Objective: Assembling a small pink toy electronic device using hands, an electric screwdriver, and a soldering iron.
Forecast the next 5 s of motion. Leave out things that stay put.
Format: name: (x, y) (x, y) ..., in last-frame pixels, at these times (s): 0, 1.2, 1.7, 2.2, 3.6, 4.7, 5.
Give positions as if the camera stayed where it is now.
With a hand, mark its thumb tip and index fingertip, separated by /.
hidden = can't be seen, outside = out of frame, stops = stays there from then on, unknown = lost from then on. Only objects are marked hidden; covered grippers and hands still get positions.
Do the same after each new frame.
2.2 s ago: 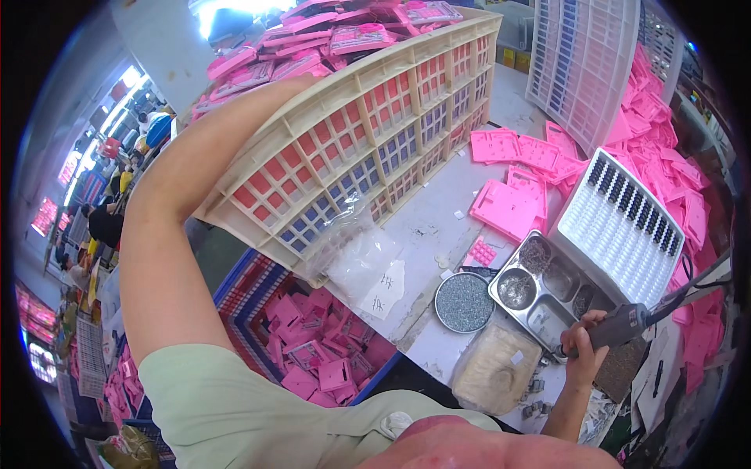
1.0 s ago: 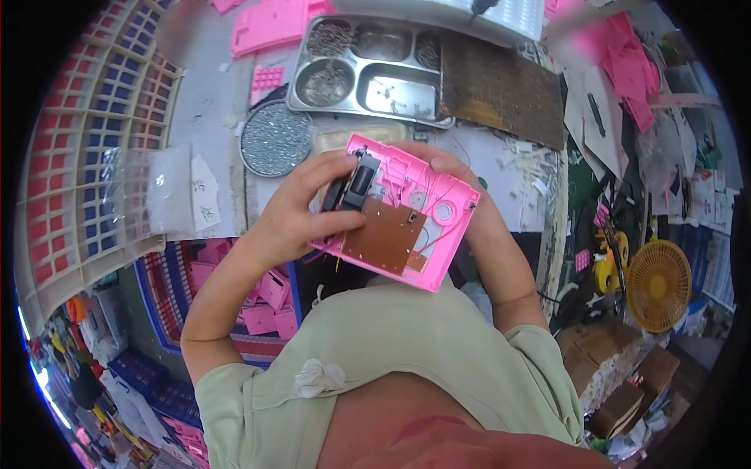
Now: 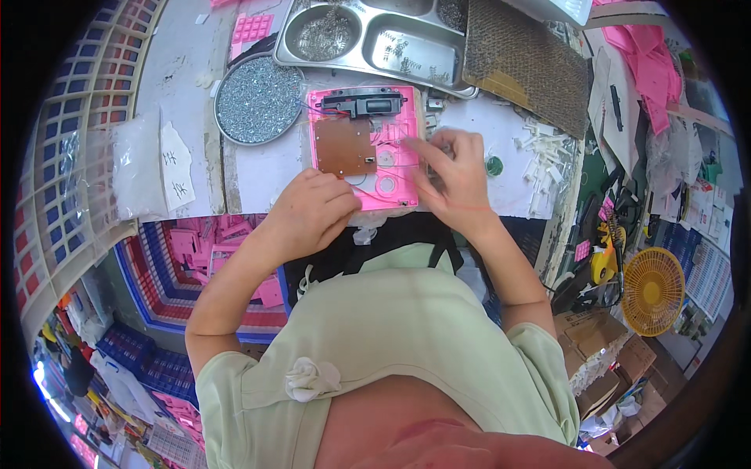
white plastic latch: hidden hidden hidden hidden hidden (490, 86) (477, 95)
left hand: (351, 215)/(357, 204) (324, 224)/(320, 213) (321, 222)/(317, 212) (323, 217)/(319, 208) (323, 220)/(319, 209) (424, 39)/(424, 31) (434, 52)/(435, 39)
right hand: (419, 178)/(409, 154) (342, 228)/(337, 208) unknown

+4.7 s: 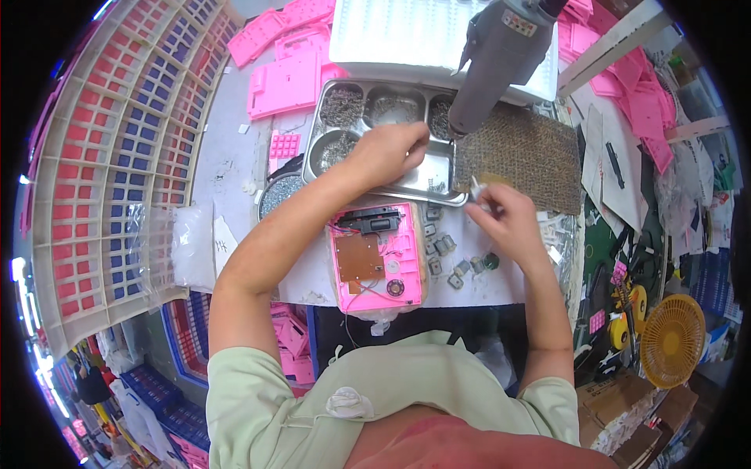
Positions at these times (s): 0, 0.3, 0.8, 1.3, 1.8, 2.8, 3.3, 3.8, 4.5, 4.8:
white plastic latch: (476, 189) (463, 202) (437, 227) (404, 258) (381, 294) (491, 265) (488, 261) (475, 266) (409, 266) (407, 269)
small metal coil spring: hidden hidden hidden (381, 249) (412, 254) (469, 263) (467, 258) (450, 265) (389, 266) (392, 267)
left hand: (418, 154)/(417, 145) (421, 169)/(423, 156) (395, 154)/(398, 169) (374, 251)/(383, 257) (366, 293)/(372, 299) (389, 255)/(381, 248) (390, 257)/(385, 248) (398, 243)/(391, 238) (367, 255)/(364, 249) (373, 257)/(370, 253)
right hand: (469, 210)/(482, 208) (421, 162)/(423, 165) (423, 161)/(430, 150) (408, 272)/(399, 255) (399, 314)/(385, 303) (499, 272)/(478, 258) (493, 268)/(477, 253) (478, 275)/(465, 257) (422, 275)/(414, 256) (422, 278)/(411, 261)

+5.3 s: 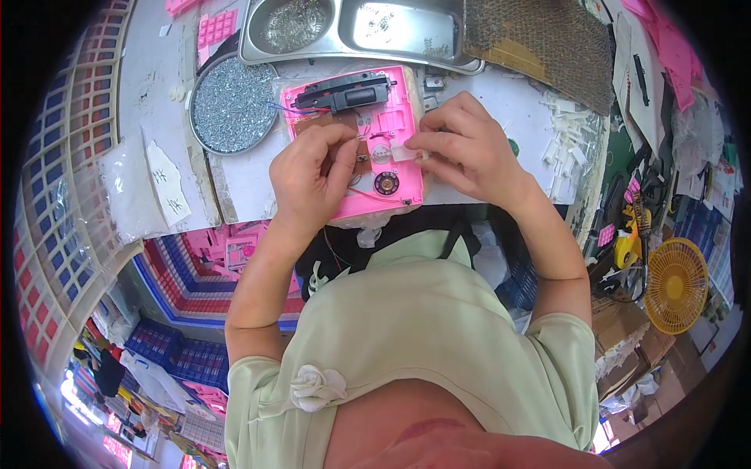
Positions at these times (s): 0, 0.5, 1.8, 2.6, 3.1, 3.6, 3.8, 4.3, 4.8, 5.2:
white plastic latch: (405, 152) (425, 157) (433, 172) (447, 207) (452, 210) (459, 110) (427, 126) (415, 155) (393, 155) (384, 153)
small metal coil spring: (387, 160) (393, 164) (395, 183) (408, 202) (408, 197) (400, 160) (396, 145) hidden hidden hidden
left hand: (355, 142)/(351, 135) (385, 173)/(386, 158) (386, 182)/(388, 186) (391, 169)/(390, 213) (415, 174)/(382, 212) (406, 124)/(415, 95) (384, 153)/(386, 143) (338, 162)/(334, 143) (355, 165)/(356, 150) (344, 161)/(348, 151)
right hand: (425, 163)/(414, 140) (437, 171)/(429, 140) (403, 189)/(404, 174) (414, 208)/(420, 194) (432, 206)/(431, 194) (426, 125)/(426, 113) (418, 148)/(409, 101) (432, 169)/(423, 141) (413, 163)/(402, 146) (394, 170)/(387, 147)

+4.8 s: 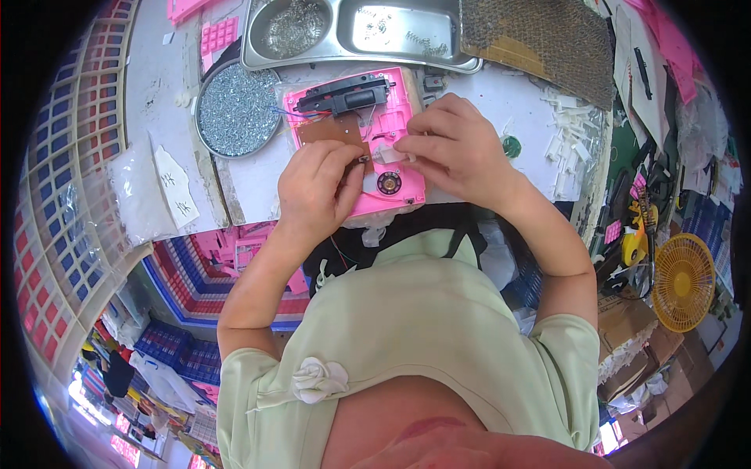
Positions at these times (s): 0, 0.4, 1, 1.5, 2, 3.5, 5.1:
pink toy housing with circuit board: (356, 143) (358, 142) (365, 153) (364, 145) (359, 147) (360, 142) (398, 153)
left hand: (357, 166)/(358, 151) (346, 162)/(349, 152) (327, 157)/(332, 144) (327, 155)/(329, 144) (323, 155)/(327, 143) (354, 180)/(364, 168) (532, 61)/(534, 52)
right hand: (413, 162)/(402, 146) (395, 170)/(387, 148) (585, 295)/(589, 295) (585, 257)/(608, 267) (646, 332)/(660, 343) (539, 143)/(540, 136) (553, 155)/(554, 134)

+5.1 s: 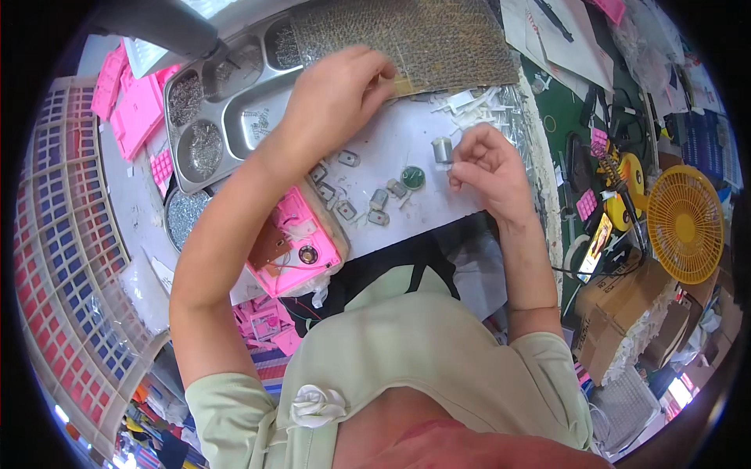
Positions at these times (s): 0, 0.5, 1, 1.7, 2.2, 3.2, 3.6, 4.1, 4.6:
small metal solenoid: (442, 151) (443, 163) (429, 170) (436, 173) (433, 171) (428, 171) (419, 173) (347, 246) (343, 253)
left hand: (389, 86)/(388, 75) (386, 64)/(385, 56) (380, 71)/(379, 62) (387, 66)/(382, 59) (352, 100)/(363, 99) (317, 266)/(316, 256) (330, 270)/(329, 260) (338, 268)/(327, 251) (335, 269)/(322, 255)
right hand: (454, 167)/(450, 144) (446, 184)/(440, 152) (436, 187)/(428, 157) (443, 189)/(434, 160) (440, 188)/(430, 158) (437, 184)/(426, 158) (432, 178)/(416, 155) (355, 267)/(336, 230) (349, 265)/(333, 234)

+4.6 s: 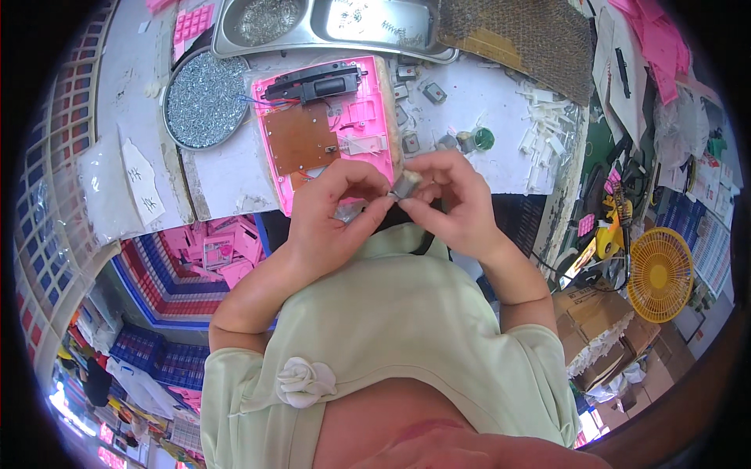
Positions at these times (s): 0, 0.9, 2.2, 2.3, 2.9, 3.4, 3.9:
small metal solenoid: (405, 186) (369, 177) (456, 182) (457, 182) (452, 165) (522, 159) (491, 140)
left hand: (386, 201)/(381, 181) (347, 185)/(345, 175) (335, 22)/(334, 14) (339, 19)/(339, 12) (358, 10)/(365, 2) (340, 189)/(345, 180) (339, 204)/(343, 191)
right hand: (404, 202)/(403, 162) (385, 196)/(382, 171) (476, 180)/(451, 164) (474, 181)/(451, 164) (434, 185)/(448, 149) (507, 168)/(514, 147) (493, 155)/(487, 128)

